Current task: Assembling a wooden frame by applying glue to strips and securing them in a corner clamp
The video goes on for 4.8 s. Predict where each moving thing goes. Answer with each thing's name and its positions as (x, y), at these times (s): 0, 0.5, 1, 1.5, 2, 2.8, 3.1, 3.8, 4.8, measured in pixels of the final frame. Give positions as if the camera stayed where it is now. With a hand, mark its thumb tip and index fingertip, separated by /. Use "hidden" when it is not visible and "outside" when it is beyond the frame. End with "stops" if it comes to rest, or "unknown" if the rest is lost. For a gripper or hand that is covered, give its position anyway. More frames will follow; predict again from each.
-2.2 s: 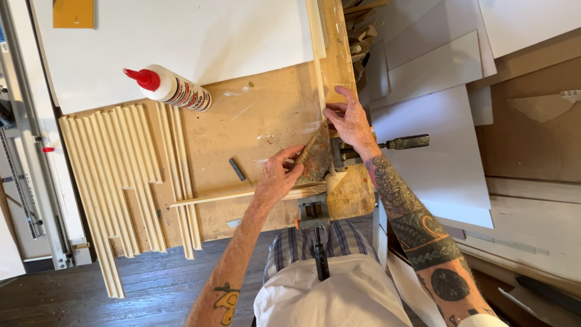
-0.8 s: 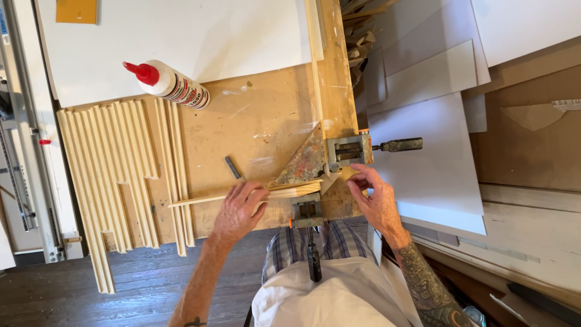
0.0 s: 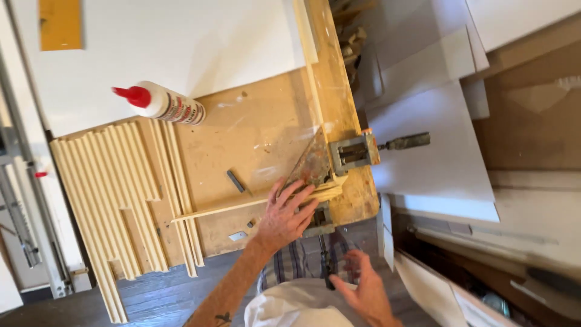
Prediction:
long thin wooden frame strip: (311, 80) (311, 80) (311, 80) (311, 80) (311, 80) (311, 80) (311, 80) (312, 95) (311, 87)
left hand: (315, 210)/(316, 201) (311, 206)/(314, 202) (312, 203)/(314, 200) (311, 202)/(315, 199) (312, 202)/(316, 200) (313, 204)/(315, 199) (318, 205)/(317, 198) (327, 201)/(331, 176) (326, 197)/(337, 177)
right hand: (333, 278)/(348, 254) (338, 271)/(328, 275) (335, 273)/(324, 273) (322, 274)/(333, 262) (335, 268)/(318, 267) (331, 266)/(322, 268) (337, 261)/(340, 257) (316, 102)/(322, 92) (415, 143)/(406, 130)

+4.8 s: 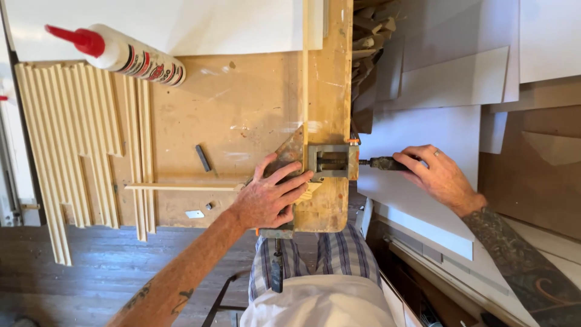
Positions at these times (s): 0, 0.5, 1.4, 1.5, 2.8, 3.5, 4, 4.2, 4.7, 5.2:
short mitred wooden spacer block: (287, 191) (287, 191) (287, 191) (287, 191) (287, 191) (287, 191) (287, 191) (287, 191) (279, 197) (273, 199)
black clamp screw handle: (277, 272) (277, 272) (277, 272) (277, 272) (277, 272) (281, 273) (278, 266) (279, 268) (283, 275) (287, 284)
left hand: (288, 203)/(305, 186) (290, 202)/(305, 186) (291, 203)/(306, 186) (290, 204)/(306, 186) (291, 208)/(303, 190) (283, 206)/(297, 193) (288, 206)/(297, 188) (288, 204)/(299, 185) (262, 182)/(277, 162) (227, 192)/(236, 181)
right hand: (402, 169)/(396, 153) (391, 177)/(400, 145) (395, 149)/(396, 176) (393, 145)/(398, 176) (371, 168)/(385, 170) (306, 258)/(290, 254) (273, 261)/(285, 250) (271, 263)/(287, 252) (262, 213)/(298, 199) (265, 213)/(293, 203)

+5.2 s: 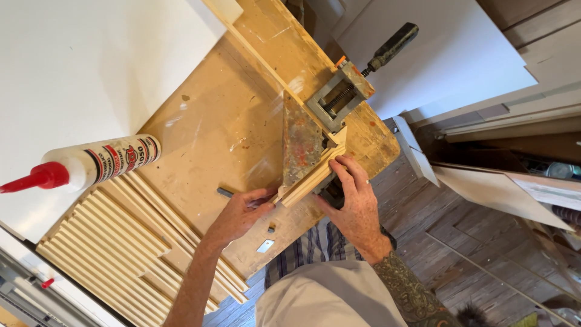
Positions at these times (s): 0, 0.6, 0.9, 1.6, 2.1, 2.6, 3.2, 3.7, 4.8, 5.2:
short mitred wooden spacer block: (312, 179) (308, 182) (306, 182) (302, 181) (310, 175) (309, 167) (318, 165) (315, 167) (321, 166) (321, 167)
left hand: (270, 205)/(270, 191) (271, 202)/(273, 188) (273, 201)/(274, 187) (277, 200)/(276, 182) (317, 168)/(335, 152) (320, 167)/(338, 143) stops
right hand: (315, 193)/(331, 162) (317, 194)/(330, 163) (318, 194)/(329, 163) (316, 194)/(329, 162) (315, 193)/(328, 160) (315, 195)/(328, 161) (348, 170)/(355, 132) (346, 154)/(361, 126) (375, 197)/(391, 175) (298, 219)/(321, 200)

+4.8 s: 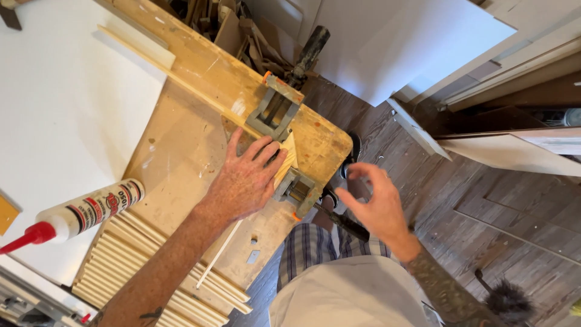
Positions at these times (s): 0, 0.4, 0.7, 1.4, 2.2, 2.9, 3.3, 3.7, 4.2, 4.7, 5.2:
left hand: (270, 181)/(283, 157) (271, 181)/(283, 157) (277, 182)/(284, 152) (274, 177)/(284, 153) (272, 179)/(284, 153) (272, 184)/(282, 155) (275, 185)/(283, 154) (275, 177)/(286, 155) (276, 187)/(290, 147) (271, 179)/(294, 154) (277, 188)/(278, 160)
right hand: (331, 197)/(345, 171) (261, 232)/(278, 210) (254, 246)/(251, 231) (260, 226)/(253, 221) (259, 232)/(255, 220) (350, 222)/(343, 232) (342, 228)/(340, 222) (324, 222)/(349, 237) (338, 237)/(356, 236) (332, 238)/(353, 226) (302, 170)/(290, 147)

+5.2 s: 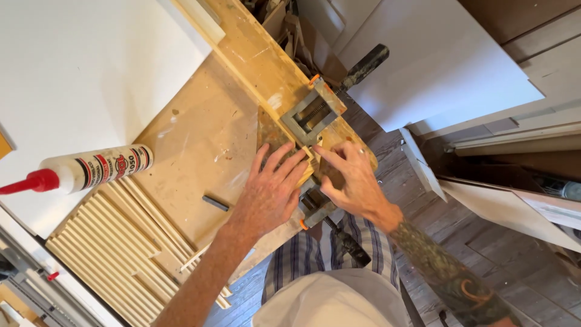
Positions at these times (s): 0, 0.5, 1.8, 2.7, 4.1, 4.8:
small stack of metal V-nails: (255, 236) (255, 236) (255, 236) (255, 236) (290, 288) (280, 314)
left hand: (297, 192)/(307, 164) (298, 189)/(307, 157) (296, 256)/(290, 225) outside (294, 303)/(287, 280) (285, 318)/(285, 301)
right hand: (323, 180)/(317, 154) (318, 161)/(323, 142) (368, 209)/(369, 180) outside (277, 325)/outside outside

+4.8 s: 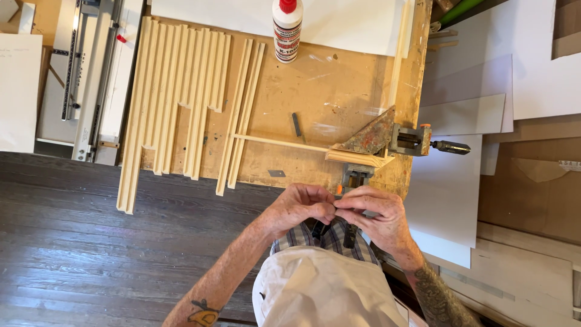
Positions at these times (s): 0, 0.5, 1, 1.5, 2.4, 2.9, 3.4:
small stack of metal V-nails: (334, 208) (335, 216) (298, 163) stops
single small metal V-nail: hidden (348, 220) (362, 204) (367, 206) (374, 216) (396, 201) (390, 154)
left hand: (337, 212)/(337, 206) (335, 215)/(339, 207) (294, 172)/(299, 161) (359, 209)/(364, 206) (324, 238)/(329, 240) (374, 194)/(376, 195) (384, 156)/(382, 158)
right hand: (336, 210)/(334, 205) (352, 220)/(354, 217) (367, 205)/(366, 204) (371, 205)/(372, 208) (375, 220)/(383, 231) (400, 206)/(397, 200) (396, 154)/(393, 151)

